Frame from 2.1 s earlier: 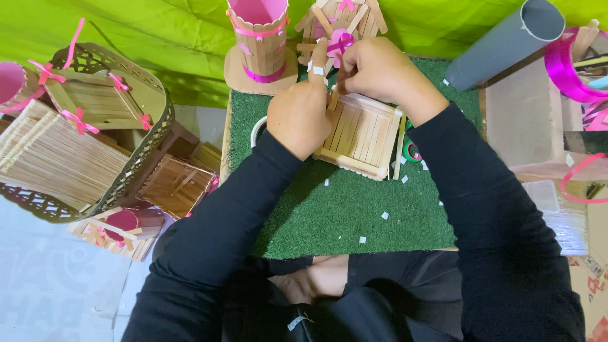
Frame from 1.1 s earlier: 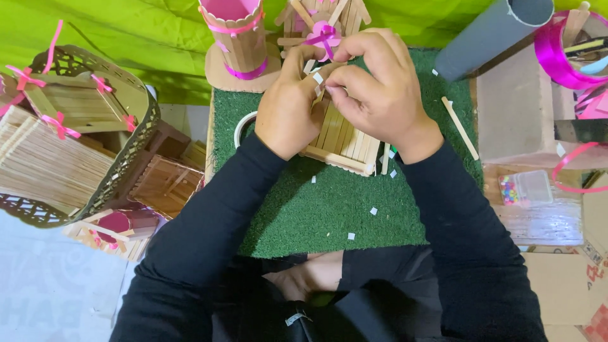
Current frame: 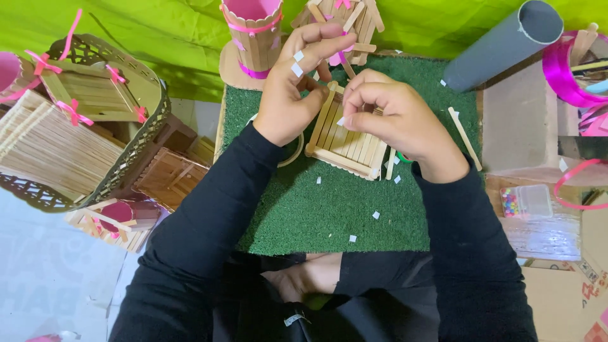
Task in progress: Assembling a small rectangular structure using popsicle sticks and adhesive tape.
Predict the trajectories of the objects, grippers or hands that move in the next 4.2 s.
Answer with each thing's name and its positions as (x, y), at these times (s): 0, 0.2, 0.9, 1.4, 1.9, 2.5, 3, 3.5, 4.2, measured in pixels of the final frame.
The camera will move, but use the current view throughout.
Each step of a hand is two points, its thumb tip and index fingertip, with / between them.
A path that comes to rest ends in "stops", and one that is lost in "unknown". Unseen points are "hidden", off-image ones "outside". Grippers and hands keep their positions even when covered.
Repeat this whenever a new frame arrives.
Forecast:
left hand: (317, 88)/(349, 43) (319, 89)/(354, 46) (338, 83)/(354, 53) (345, 113)/(382, 77) (338, 128)/(389, 82) (340, 139)/(377, 112) (328, 146)/(372, 126) (313, 127)/(368, 42) (280, 76)/(259, 51)
right hand: (344, 120)/(351, 124) (343, 112)/(349, 115) (440, 66)/(452, 85) (469, 50)/(462, 13) (369, 87)/(366, 99) (366, 101)/(371, 106) (360, 117)/(366, 106) (356, 115)/(361, 112) (315, 149)/(318, 150)

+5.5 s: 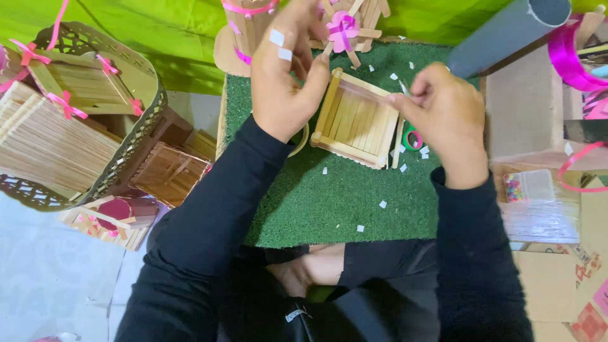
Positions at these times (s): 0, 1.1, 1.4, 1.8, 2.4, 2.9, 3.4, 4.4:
popsicle stick box: (356, 119) (376, 106) (367, 91) (369, 88) (366, 85) (365, 85) (354, 115) (345, 131)
left hand: (319, 54)/outside (363, 83)/(317, 24) (352, 73)/(298, 11) (343, 78)/(296, 9) (343, 75)/(293, 4) (342, 71)/(288, 7) (349, 70)/outside (360, 88)/(324, 0)
right hand: (390, 97)/(416, 96) (393, 87)/(434, 70) (371, 126)/(372, 126) (343, 143)/(342, 141) (342, 142)/(340, 141) (334, 158)/(345, 140) (354, 171)/(374, 155) (341, 177)/(353, 174)

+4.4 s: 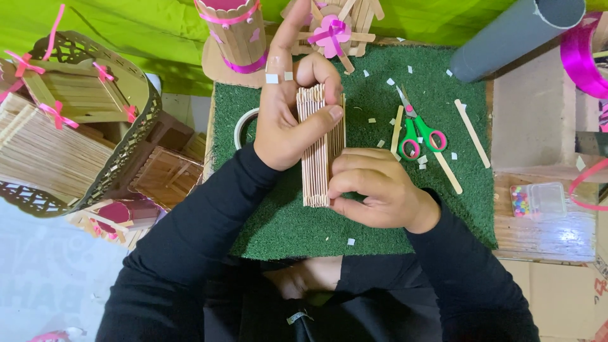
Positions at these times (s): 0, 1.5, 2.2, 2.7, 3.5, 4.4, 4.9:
popsicle stick box: (322, 147) (310, 137) (312, 138) (314, 140) (327, 153) (352, 172) (354, 182)
left hand: (340, 100)/(298, 9) (320, 101)/(256, 11) (322, 105)/(262, 11) (324, 108)/(267, 14) (335, 121)/(281, 19) (361, 141)/(341, 30) (368, 158)/(351, 42)
right hand: (321, 194)/(333, 191) (322, 185)/(331, 185) (329, 186)/(334, 184) (331, 184)/(336, 187) (378, 129)/(388, 128) (387, 145)/(403, 144) (379, 166)/(436, 181)

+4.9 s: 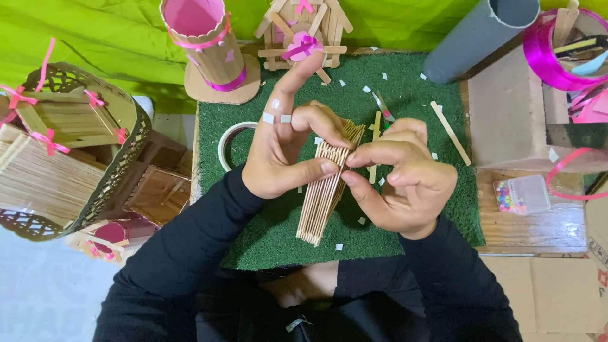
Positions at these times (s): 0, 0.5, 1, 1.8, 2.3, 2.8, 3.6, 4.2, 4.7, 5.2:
popsicle stick box: (326, 187) (321, 191) (320, 193) stops
left hand: (336, 163)/(311, 56) (344, 170)/(322, 65) (344, 174)/(322, 65) (347, 181)/(329, 71) (343, 170)/(321, 62) (344, 170)/(321, 63) (344, 172)/(322, 65) (342, 175)/(321, 64) stops
right hand: (347, 170)/(396, 180) (352, 172)/(392, 181) (356, 168)/(362, 165) (355, 175)/(363, 172) (355, 172)/(381, 186) (356, 166)/(407, 188) (355, 169)/(402, 188) (353, 174)/(364, 176) stops

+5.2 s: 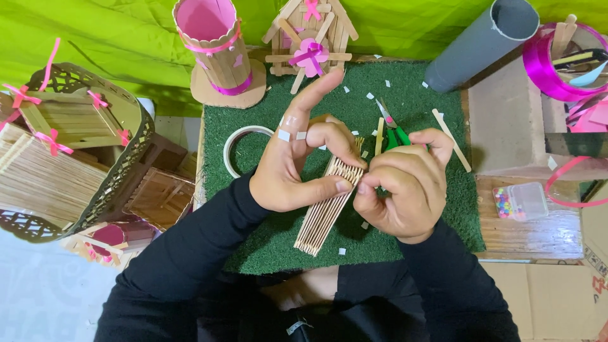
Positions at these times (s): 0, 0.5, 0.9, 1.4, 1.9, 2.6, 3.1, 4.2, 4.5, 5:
popsicle stick box: (330, 200) (330, 142) (346, 144) (321, 185) (314, 198) (312, 210) stops
left hand: (353, 183)/(333, 75) (316, 135)/(252, 36) (325, 146)/(280, 52) (331, 134)/(327, 60) (331, 144)/(336, 72) (338, 161)/(352, 94) (337, 161)/(352, 93) (335, 163)/(353, 101) (337, 165)/(354, 101) (340, 165)/(353, 98)
right hand: (364, 179)/(369, 178) (401, 175)/(394, 190) (364, 117)/(388, 79) (344, 145)/(357, 137) (342, 170)/(345, 143) (344, 171)/(349, 161) (344, 172)/(354, 159) (353, 166)/(353, 160) (352, 166)/(355, 169) (353, 170)/(360, 172)

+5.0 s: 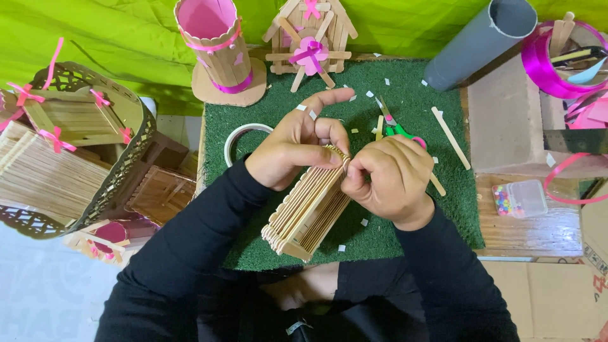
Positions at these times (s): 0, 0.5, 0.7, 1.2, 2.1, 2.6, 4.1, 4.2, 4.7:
popsicle stick box: (309, 206) (310, 207) (309, 206) (309, 207) (323, 159) (347, 155) (331, 190) (331, 190) (331, 196)
left hand: (339, 162)/(352, 96) (339, 162)/(352, 95) (339, 162)/(352, 95) (339, 161)/(353, 95) (304, 109)/(286, 39) (288, 133)/(275, 40) (343, 156)/(347, 82) (343, 156)/(347, 82) (346, 163)/(350, 85)
right hand: (352, 166)/(359, 168) (353, 167)/(360, 163) (360, 163)/(365, 161) (353, 171)/(352, 164) (424, 118)/(417, 118) (357, 116)/(401, 71) (354, 156)/(355, 153) (352, 159)/(355, 156) (362, 156)/(364, 153)

